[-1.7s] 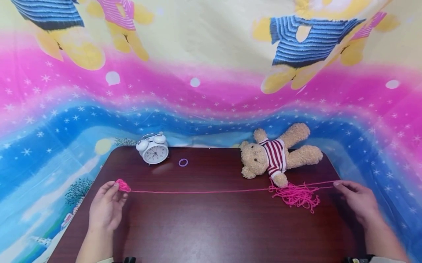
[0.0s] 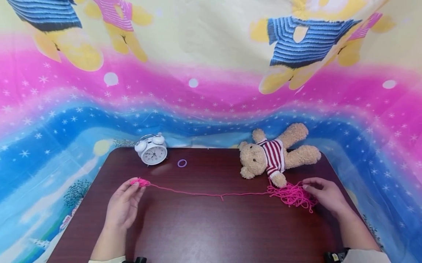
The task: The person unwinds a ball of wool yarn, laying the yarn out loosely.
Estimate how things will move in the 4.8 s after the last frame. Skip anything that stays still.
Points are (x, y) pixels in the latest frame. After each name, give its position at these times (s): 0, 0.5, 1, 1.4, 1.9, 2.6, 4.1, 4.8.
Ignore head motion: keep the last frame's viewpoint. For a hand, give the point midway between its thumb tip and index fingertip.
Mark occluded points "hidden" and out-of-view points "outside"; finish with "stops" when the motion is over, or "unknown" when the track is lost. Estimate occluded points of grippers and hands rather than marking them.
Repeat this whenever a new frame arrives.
pink wool yarn: (289, 195) (288, 195) (286, 195) (282, 195) (301, 193) (293, 195) stops
left hand: (136, 180) (141, 179) (146, 178) (149, 178) (158, 178) (171, 182) (189, 185) (184, 186)
right hand: (299, 183) (295, 179) (281, 175) (268, 176) (253, 178) (231, 181) (196, 189) (206, 185)

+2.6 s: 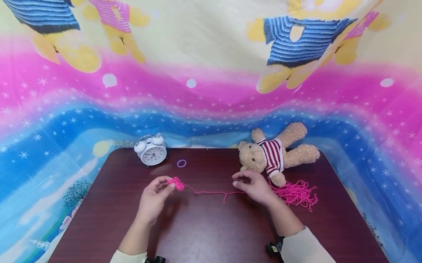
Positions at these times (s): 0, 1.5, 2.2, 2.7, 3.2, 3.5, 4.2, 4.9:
pink wool yarn: (291, 194) (291, 194) (291, 194) (291, 194) (291, 193) (293, 194) (299, 193) (279, 192)
left hand: (170, 182) (188, 185) (183, 186) (181, 186) (180, 187) (176, 186) (169, 185) (164, 184)
right hand: (230, 181) (195, 189) (205, 185) (213, 181) (223, 175) (230, 173) (245, 172) (260, 173)

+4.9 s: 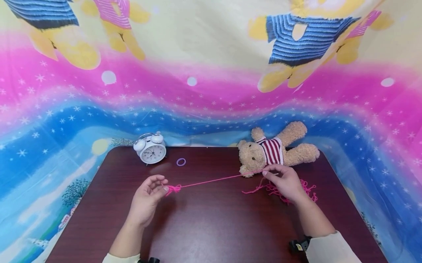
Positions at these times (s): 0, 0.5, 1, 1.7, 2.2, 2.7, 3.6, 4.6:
pink wool yarn: (280, 191) (277, 191) (282, 192) (286, 192) (287, 192) (287, 192) (281, 193) (290, 193)
left hand: (163, 183) (160, 182) (155, 181) (141, 176) (135, 174) (133, 172) (139, 172) (146, 172)
right hand: (260, 172) (268, 174) (278, 173) (289, 172) (297, 177) (295, 183) (271, 178) (227, 182)

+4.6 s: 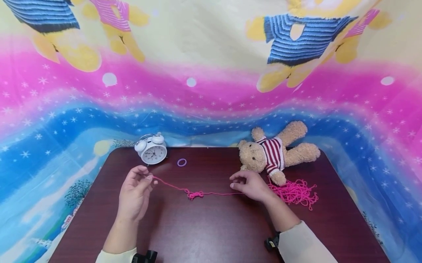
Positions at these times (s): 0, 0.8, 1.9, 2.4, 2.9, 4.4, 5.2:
left hand: (147, 172) (152, 174) (151, 176) (143, 174) (136, 174) (106, 176) (83, 178)
right hand: (228, 182) (206, 191) (204, 191) (214, 185) (231, 182) (286, 175) (320, 175)

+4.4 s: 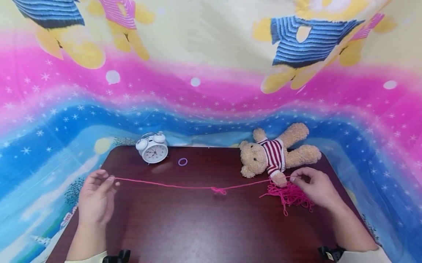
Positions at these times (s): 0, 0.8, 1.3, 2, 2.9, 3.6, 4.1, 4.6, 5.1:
left hand: (108, 174) (84, 176) (74, 177) (121, 167) (189, 165) (229, 167) (251, 173) (274, 180) (281, 185)
right hand: (288, 177) (321, 177) (334, 179) (335, 180) (309, 182) (296, 181) (293, 180) (292, 180) (291, 183)

